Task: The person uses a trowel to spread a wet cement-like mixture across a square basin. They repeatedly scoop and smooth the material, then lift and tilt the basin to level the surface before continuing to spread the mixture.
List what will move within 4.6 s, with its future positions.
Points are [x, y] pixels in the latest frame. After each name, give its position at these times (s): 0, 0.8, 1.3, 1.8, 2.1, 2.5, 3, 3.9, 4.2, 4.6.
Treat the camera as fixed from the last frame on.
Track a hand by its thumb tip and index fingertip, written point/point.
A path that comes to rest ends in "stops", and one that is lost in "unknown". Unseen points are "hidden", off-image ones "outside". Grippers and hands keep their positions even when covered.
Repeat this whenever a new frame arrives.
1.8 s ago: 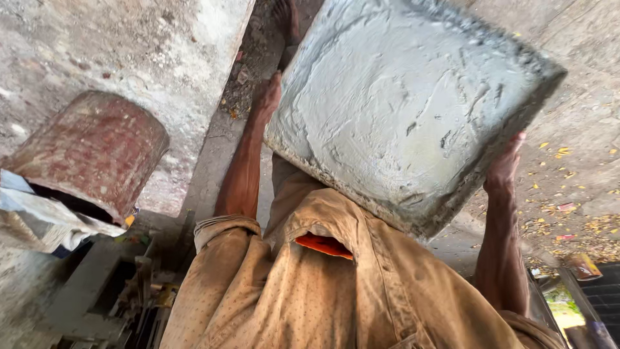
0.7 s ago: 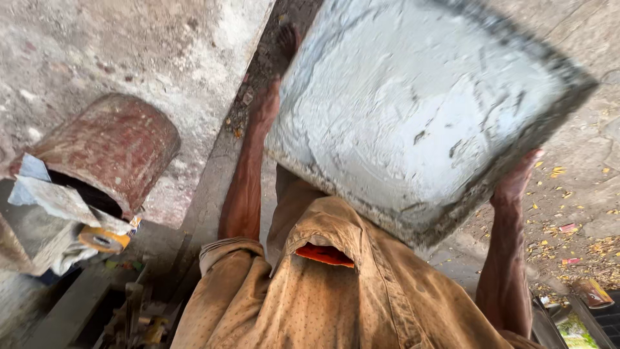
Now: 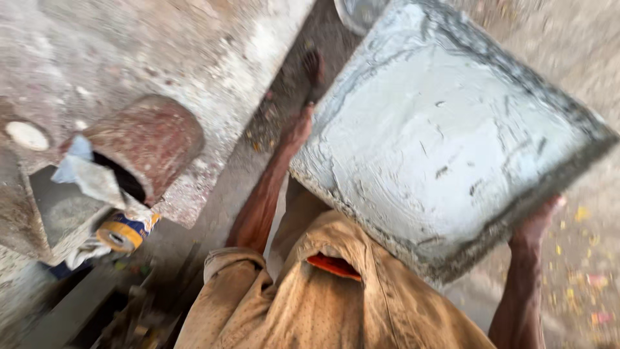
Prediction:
square basin of wet cement mixture: [441, 141] outside outside outside outside outside [158, 9] stops
small square scraper plate: [99, 182] [99, 182] [99, 182] [99, 182] [99, 182] [99, 182] [99, 182] [99, 182] [110, 154] [66, 247]
T-shaped translucent plastic scraper: [74, 163] [74, 163] [74, 163] [74, 163] [74, 163] [74, 163] [74, 163] hidden hidden [103, 198]
left hand: [315, 108]/[312, 105] outside outside outside outside unknown
right hand: [556, 193]/[550, 181] [503, 47]/[492, 46] [407, 29]/[420, 28] [400, 24]/[391, 31] [403, 24]/[384, 17] outside [456, 85]/[465, 72] [352, 57]/[357, 59] [258, 94]/[262, 87] [141, 163]/[154, 146]

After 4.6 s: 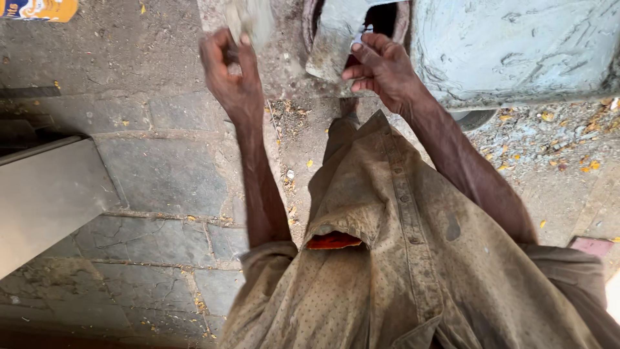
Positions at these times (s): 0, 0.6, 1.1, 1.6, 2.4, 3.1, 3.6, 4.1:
small square scraper plate: [250, 19] [273, 31] [351, 26] [356, 24] [459, 76] [481, 84] [480, 79] [493, 54]
T-shaped translucent plastic scraper: [336, 37] outside [616, 1] outside [446, 27] [474, 35] [472, 30] [487, 2]
left hand: [245, 41]/[237, 38] [252, 58]/[245, 62] [321, 54]/[311, 51] [319, 54]/[312, 60] [419, 86]/[416, 98] [446, 105]/[444, 107] [446, 99]/[441, 105] [456, 71]/[447, 87]
right hand: [358, 46]/[358, 41] [414, 39]/[409, 5] outside [604, 37]/[599, 6] [498, 59]/[518, 26] unknown

